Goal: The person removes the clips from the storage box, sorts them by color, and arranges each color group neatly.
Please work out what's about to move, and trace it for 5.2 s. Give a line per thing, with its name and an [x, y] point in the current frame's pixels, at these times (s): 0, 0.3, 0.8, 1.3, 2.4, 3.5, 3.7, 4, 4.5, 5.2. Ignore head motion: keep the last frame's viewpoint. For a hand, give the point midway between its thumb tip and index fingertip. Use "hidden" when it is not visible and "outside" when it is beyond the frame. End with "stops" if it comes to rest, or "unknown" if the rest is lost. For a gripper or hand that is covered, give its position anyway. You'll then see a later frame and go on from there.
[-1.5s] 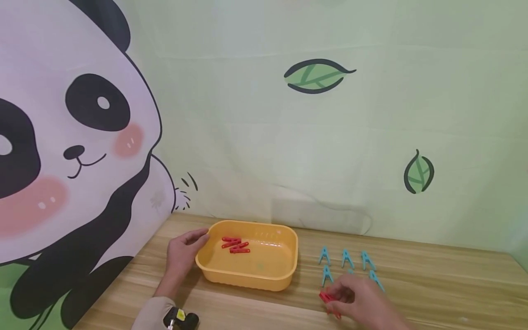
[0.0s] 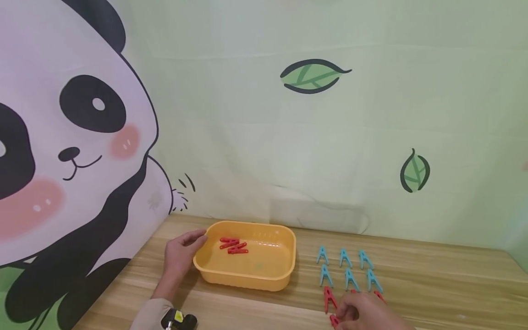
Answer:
right hand: [329, 311] [328, 310] [325, 310] [325, 306] [261, 249] [238, 241] [236, 237] [236, 238] [236, 242] [237, 248]

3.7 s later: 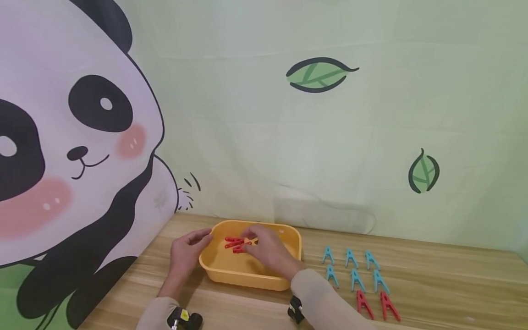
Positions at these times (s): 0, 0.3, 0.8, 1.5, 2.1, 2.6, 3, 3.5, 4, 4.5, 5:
red clip: [239, 249] [239, 249] [242, 248] [242, 251] [243, 246] [246, 239] [258, 238] [277, 243] [306, 255] [325, 269] [337, 288]
right hand: [241, 236] [241, 237] [241, 241] [242, 247] [240, 244] [243, 236] [254, 236] [274, 242] [299, 252] [316, 267] [328, 283]

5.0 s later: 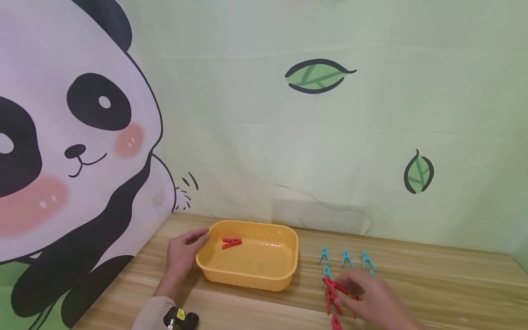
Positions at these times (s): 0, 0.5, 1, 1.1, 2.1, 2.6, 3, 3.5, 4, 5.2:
red clip: [334, 287] [345, 299] [356, 319] [357, 322] [364, 325] stops
right hand: [324, 283] [334, 294] [346, 311] [348, 315] [357, 319] [355, 316] [354, 316] [345, 299] [301, 275] [247, 246]

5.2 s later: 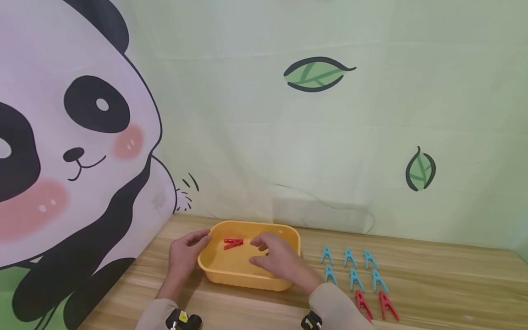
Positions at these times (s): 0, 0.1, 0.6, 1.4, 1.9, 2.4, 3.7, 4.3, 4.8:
red clip: [233, 243] [233, 243] [233, 243] [233, 242] [234, 245] [234, 248] [233, 243] [254, 246] [284, 264]
right hand: [248, 246] [246, 245] [238, 238] [235, 238] [234, 243] [233, 246] [232, 240] [251, 241] [279, 257]

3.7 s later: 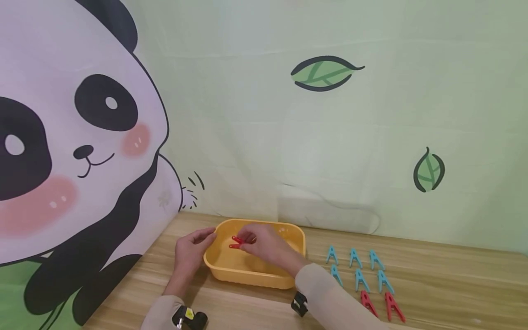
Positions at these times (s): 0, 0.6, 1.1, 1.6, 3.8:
red clip: [238, 242] [259, 245] [289, 263] [333, 287] outside
right hand: [238, 239] [257, 240] [284, 257] [323, 278] [387, 322]

